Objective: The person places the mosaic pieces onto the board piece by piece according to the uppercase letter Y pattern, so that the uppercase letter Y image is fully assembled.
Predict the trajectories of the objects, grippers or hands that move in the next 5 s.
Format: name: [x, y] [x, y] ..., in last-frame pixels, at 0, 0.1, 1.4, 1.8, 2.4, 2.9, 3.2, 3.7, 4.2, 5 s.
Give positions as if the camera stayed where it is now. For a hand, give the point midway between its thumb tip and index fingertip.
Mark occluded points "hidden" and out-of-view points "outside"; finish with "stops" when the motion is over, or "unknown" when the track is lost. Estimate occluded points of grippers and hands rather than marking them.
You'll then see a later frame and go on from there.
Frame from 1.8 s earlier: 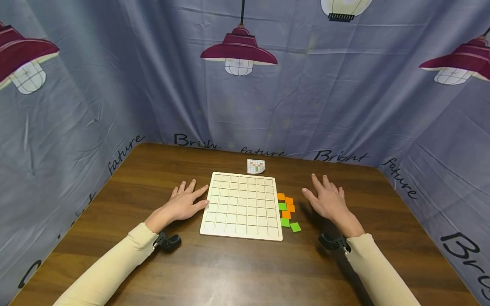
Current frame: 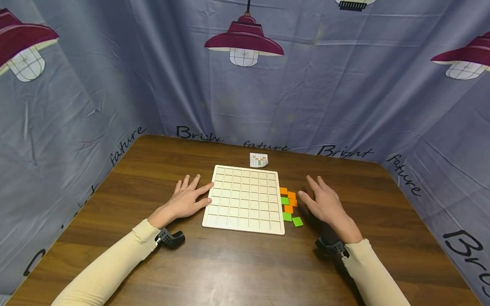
green square mosaic tile: [298, 222] [298, 222] [298, 222] [298, 222] [297, 221] [298, 220] [299, 220] [298, 219] [296, 216] [283, 204]
right hand: [309, 184] [309, 184] [297, 212] [299, 219] [299, 222] [300, 222] [301, 221] [301, 220] [300, 217] [287, 207]

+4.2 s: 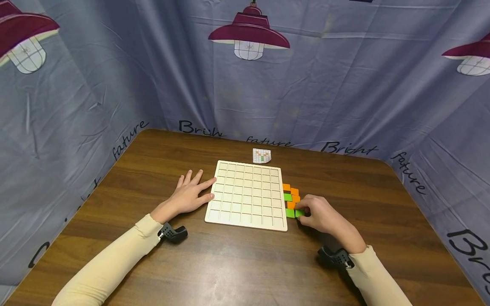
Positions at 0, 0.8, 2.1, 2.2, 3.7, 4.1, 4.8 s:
green square mosaic tile: [299, 213] [286, 202] [256, 200] [253, 200] [246, 206] stops
right hand: [303, 215] [290, 205] [259, 201] [257, 201] [249, 208] stops

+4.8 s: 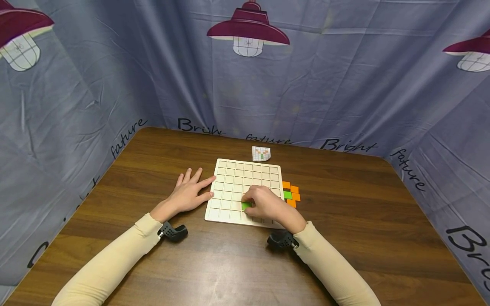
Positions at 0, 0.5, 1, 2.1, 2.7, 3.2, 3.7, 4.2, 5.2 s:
right hand: [249, 207] [249, 207] [260, 198] [290, 192] [289, 192] [291, 193] [291, 195] [290, 195] [289, 190]

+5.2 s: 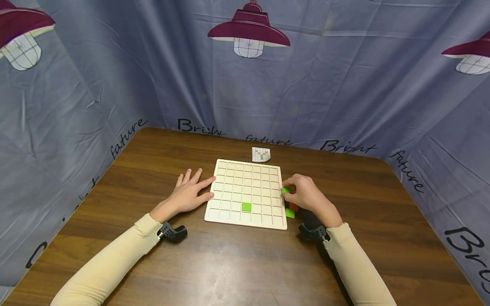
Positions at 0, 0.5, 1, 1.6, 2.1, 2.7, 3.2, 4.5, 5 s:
green square mosaic tile: [285, 190] [278, 189] [261, 188] [249, 194] stops
right hand: [289, 190] [282, 190] [265, 190] [253, 195] [249, 197] [249, 198] [250, 198] [262, 193] [284, 200]

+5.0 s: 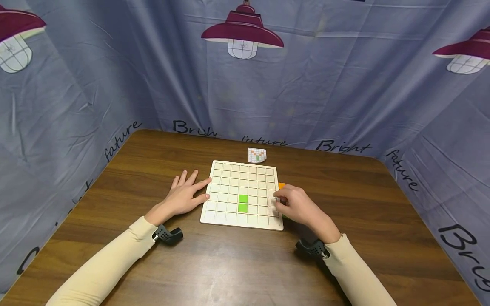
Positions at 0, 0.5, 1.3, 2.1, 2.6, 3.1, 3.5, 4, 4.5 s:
right hand: [280, 201] [289, 209] [289, 210] [288, 210] [287, 212] stops

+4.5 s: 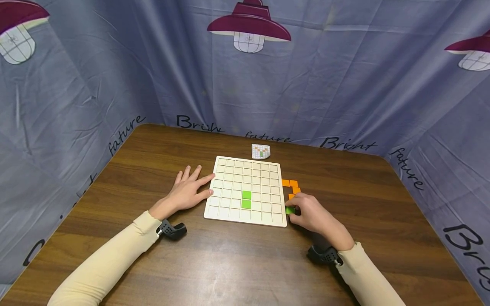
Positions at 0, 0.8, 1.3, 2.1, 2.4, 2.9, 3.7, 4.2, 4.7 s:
green square mosaic tile: [290, 211] [290, 210] [289, 207] [273, 193] [265, 189] [254, 187] [247, 186] stops
right hand: [293, 212] [294, 211] [292, 208] [276, 194] [270, 192] [258, 187] [250, 185] stops

